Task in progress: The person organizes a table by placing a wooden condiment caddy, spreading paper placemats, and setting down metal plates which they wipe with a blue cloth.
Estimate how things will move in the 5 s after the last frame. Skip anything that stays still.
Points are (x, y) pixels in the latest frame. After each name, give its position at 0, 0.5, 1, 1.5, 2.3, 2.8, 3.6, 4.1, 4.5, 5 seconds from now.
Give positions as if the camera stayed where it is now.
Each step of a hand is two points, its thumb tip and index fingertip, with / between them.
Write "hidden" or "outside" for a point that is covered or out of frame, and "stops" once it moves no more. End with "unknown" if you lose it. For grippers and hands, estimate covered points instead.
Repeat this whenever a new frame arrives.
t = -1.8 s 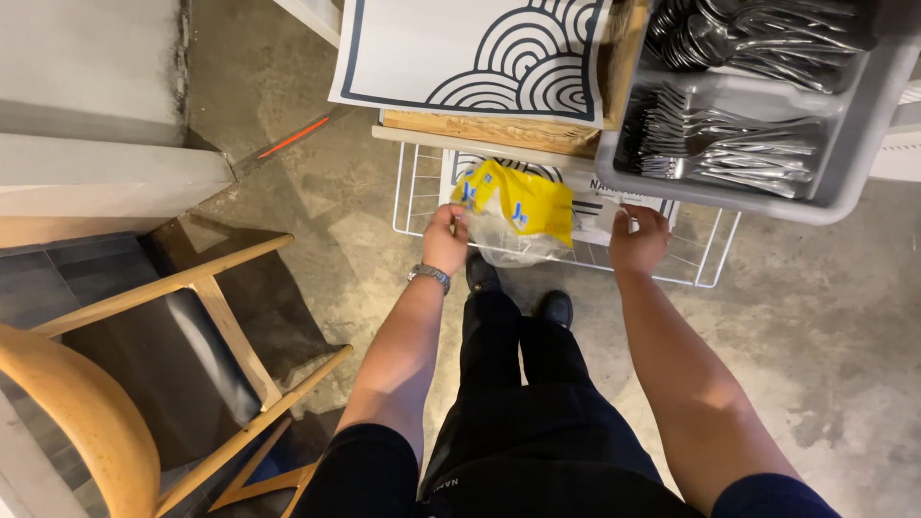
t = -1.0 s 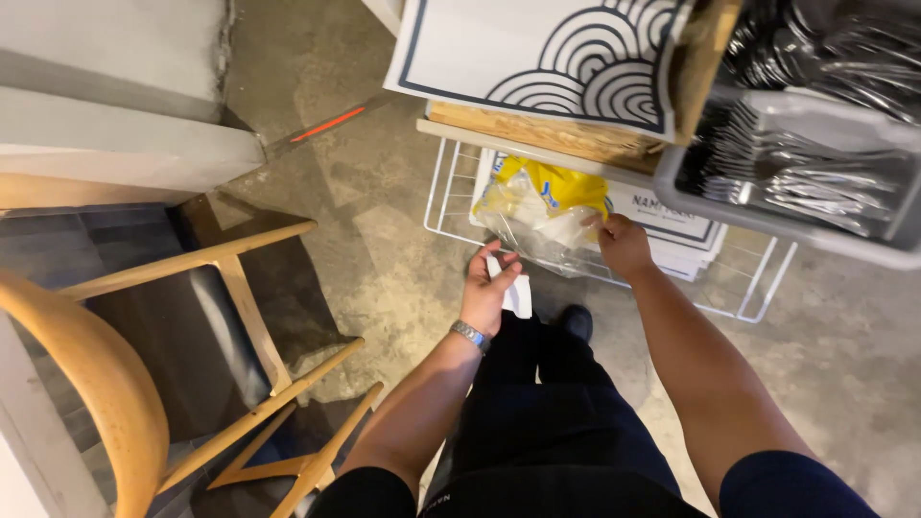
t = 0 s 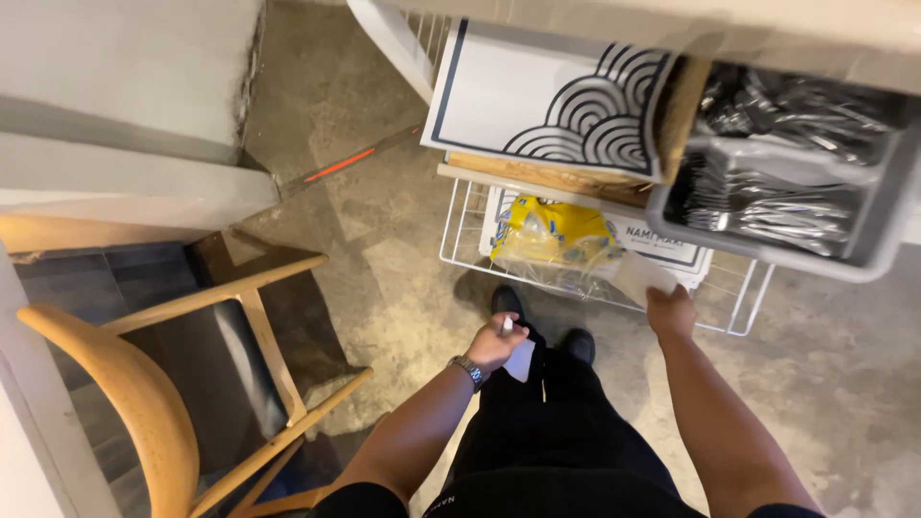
white paper napkins: (517, 354) (637, 257) (579, 329) (614, 321) (711, 285) (692, 269) outside (719, 117) (720, 92) outside
left hand: (524, 332)/(520, 318) (546, 288)/(558, 271) (569, 376)/(536, 209) (602, 351)/(595, 219) (586, 290)/(540, 127) (538, 219)/(650, 69) (850, 74)/outside (614, 145)/(623, 74) (630, 188)/(633, 99) (537, 27)/outside
right hand: (646, 286)/(661, 280) (662, 275)/(692, 234) (702, 351)/(702, 275) (638, 363)/(707, 260) (752, 307)/(768, 256) (749, 268)/(747, 224) unknown

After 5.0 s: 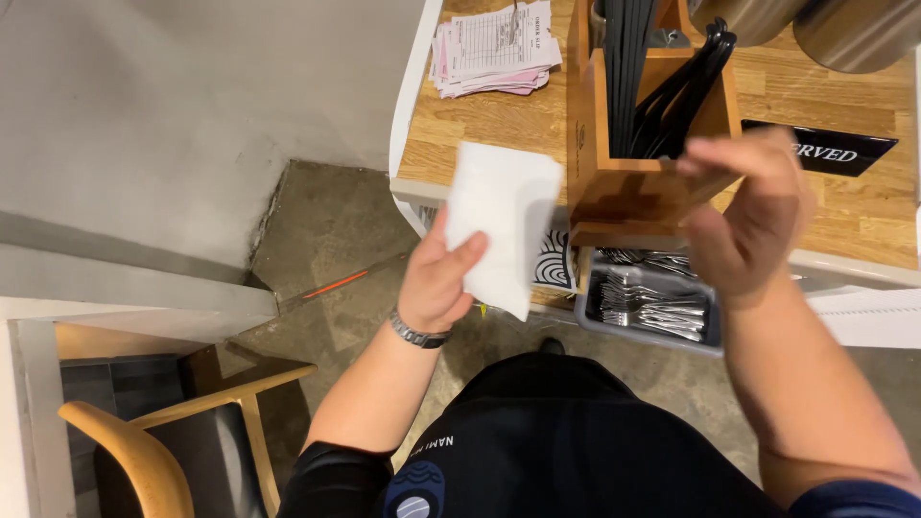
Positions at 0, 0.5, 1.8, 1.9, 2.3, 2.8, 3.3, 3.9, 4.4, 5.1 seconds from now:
wooden condiment caddy: (648, 129) (648, 129) (658, 259) (679, 299) (654, 393) (513, 385) outside outside outside outside
white paper napkins: (502, 223) (667, 224) (667, 351) (709, 388) outside (683, 368) outside outside outside outside
left hand: (489, 241)/(493, 180) (591, 221)/(613, 201) (461, 368)/(456, 346) (453, 382)/(450, 360) (445, 369)/(444, 330) (363, 505)/(348, 447) outside outside outside outside
right hand: (662, 201)/(666, 142) (685, 228)/(698, 204) (665, 358)/(639, 339) (703, 406)/(684, 373) (767, 484)/(731, 456) (672, 255)/(643, 255) (523, 407)/(506, 423) outside outside outside

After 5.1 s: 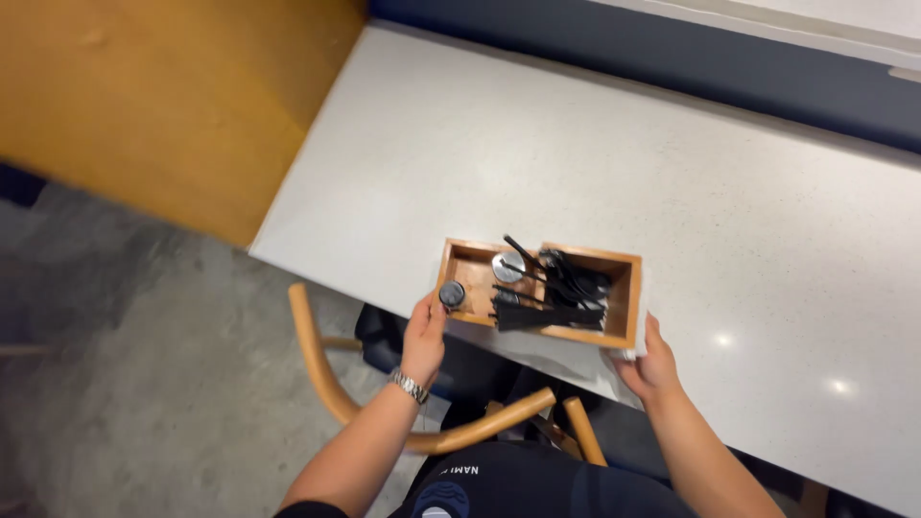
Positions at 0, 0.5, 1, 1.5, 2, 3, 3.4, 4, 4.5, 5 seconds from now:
wooden condiment caddy: (540, 294) (598, 109) (604, 86) (603, 79) (603, 79) hidden hidden hidden hidden hidden
white paper napkins: (639, 319) (683, 149) (678, 116) (680, 110) (680, 110) hidden hidden hidden hidden hidden
left hand: (440, 305)/(445, 292) (509, 118)/(504, 114) (520, 95)/(509, 90) (504, 308)/(501, 271) (507, 370)/(527, 348) outside outside outside outside outside
right hand: (643, 312)/(623, 301) (688, 150)/(673, 153) (709, 118)/(687, 129) (621, 222)/(635, 203) (575, 359)/(577, 341) outside outside outside outside outside

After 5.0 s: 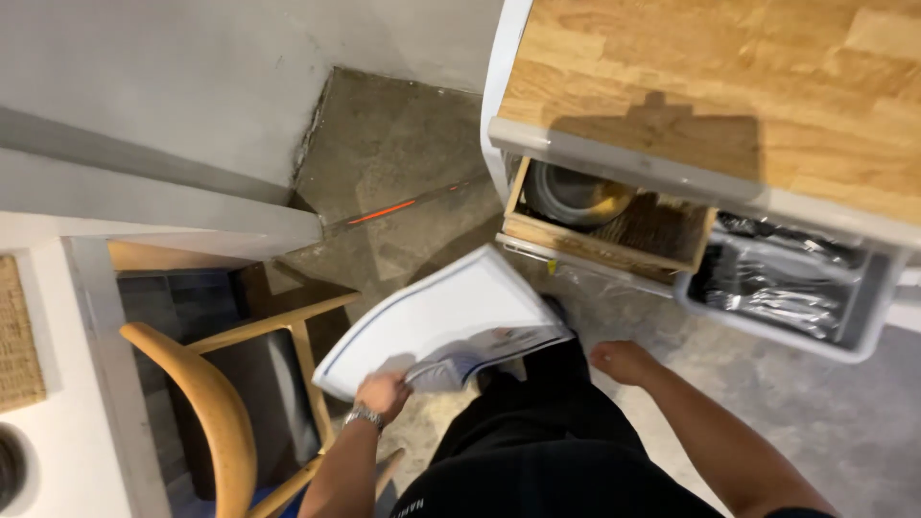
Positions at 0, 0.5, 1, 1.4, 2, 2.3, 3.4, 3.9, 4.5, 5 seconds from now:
yellow and clear plastic napkin bag: (568, 270) (568, 270) (588, 274) hidden hidden hidden hidden hidden hidden hidden
white paper placemat with wave pattern: (439, 324) (423, 392) (425, 384) (453, 368) (458, 366) (469, 353) (465, 364) (497, 337) (444, 386) outside
white paper placemat with wave pattern: hidden hidden hidden hidden (575, 275) (579, 277) (523, 373) (542, 351) (462, 367) outside
white wire basket drawer: (597, 270) (597, 270) (597, 270) (597, 270) (629, 299) (633, 302) (621, 294) hidden hidden hidden
left hand: (412, 388)/(406, 385) (408, 427)/(401, 422) (414, 420)/(406, 417) (431, 403)/(424, 400) (439, 396)/(433, 392) (440, 387)/(435, 383) (488, 394)/(490, 392) (508, 377)/(508, 378) (466, 433)/(465, 431) outside
right hand: (587, 359)/(587, 352) (564, 288)/(569, 282) (595, 258)/(605, 253) (589, 267)/(602, 252) (595, 285)/(607, 268) (602, 277)/(604, 263) (586, 327)/(580, 325) (645, 284)/(637, 277) (556, 345)/(552, 333) (495, 498)/(461, 456)

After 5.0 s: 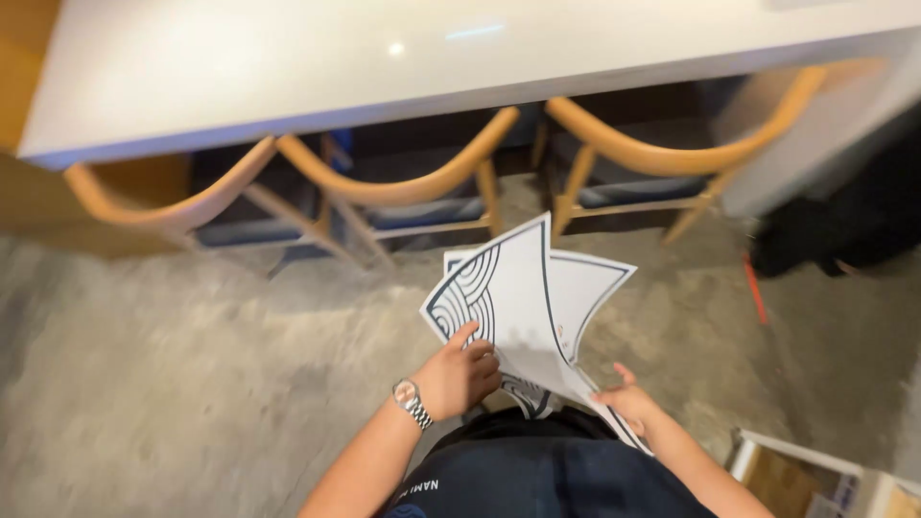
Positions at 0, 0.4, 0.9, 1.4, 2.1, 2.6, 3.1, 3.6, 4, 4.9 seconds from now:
white paper placemat with wave pattern: (578, 295) (303, 300) (192, 195) outside (129, 47) (199, 118) (167, 59) (169, 56) (166, 56) (210, 81)
white paper placemat with wave pattern: (511, 302) (444, 327) (344, 131) (405, 67) (405, 55) (393, 49) (382, 41) (394, 32) stops
left hand: (488, 384)/(489, 382) (300, 359)/(304, 359) (200, 143)/(206, 149) outside (66, 109)/(71, 95) (195, 121)/(191, 100) (193, 87)/(189, 75) (203, 86)/(193, 72) (204, 89)/(189, 71) (466, 186)/(481, 150)
right hand: (590, 397)/(610, 363) (474, 323)/(464, 286) (408, 123)/(414, 90) (443, 61)/(441, 23) (362, 97)/(369, 79) (338, 102)/(352, 87) (321, 105)/(336, 89) (331, 94)/(347, 79) (335, 94)/(351, 80) (588, 306)/(620, 303)

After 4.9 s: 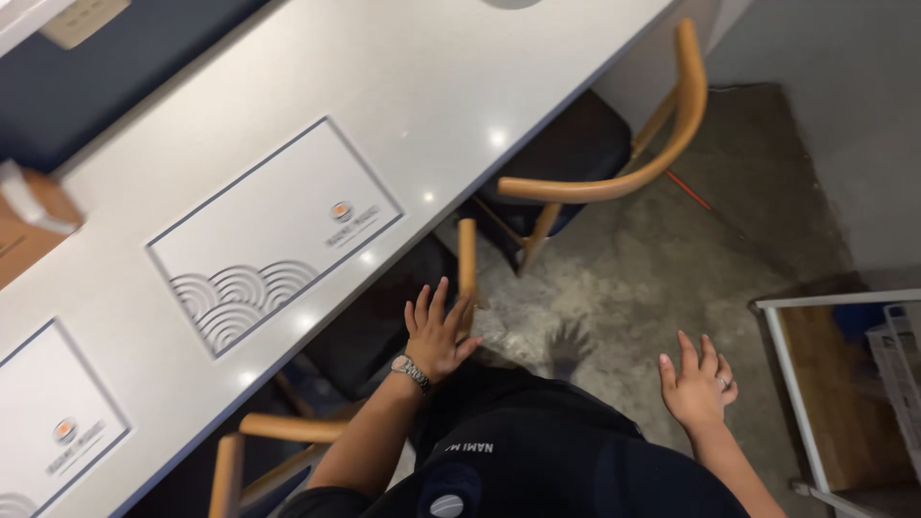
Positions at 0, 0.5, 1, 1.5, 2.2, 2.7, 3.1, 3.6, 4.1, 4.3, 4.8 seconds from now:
white paper placemat with wave pattern: (43, 424) (43, 424) (43, 424) (43, 424) (43, 424) (43, 424) (43, 424) (43, 424) (43, 424) (43, 424) (167, 453)
dark ceramic cup: hidden hidden hidden outside outside outside (360, 61) (245, 235) (221, 284) stops
left hand: (478, 340)/(463, 295) (547, 227)/(549, 190) (607, 136)/(601, 106) (622, 152)/(605, 145) (609, 149)/(604, 145) (617, 132)/(608, 124) (419, 218)/(399, 211) (347, 273)/(320, 260) (354, 277)/(324, 266) (284, 309)/(257, 302) (215, 364)/(182, 380)
right hand: (658, 358)/(678, 333) (698, 262)/(714, 242) (712, 21)/(710, 11) outside outside unknown

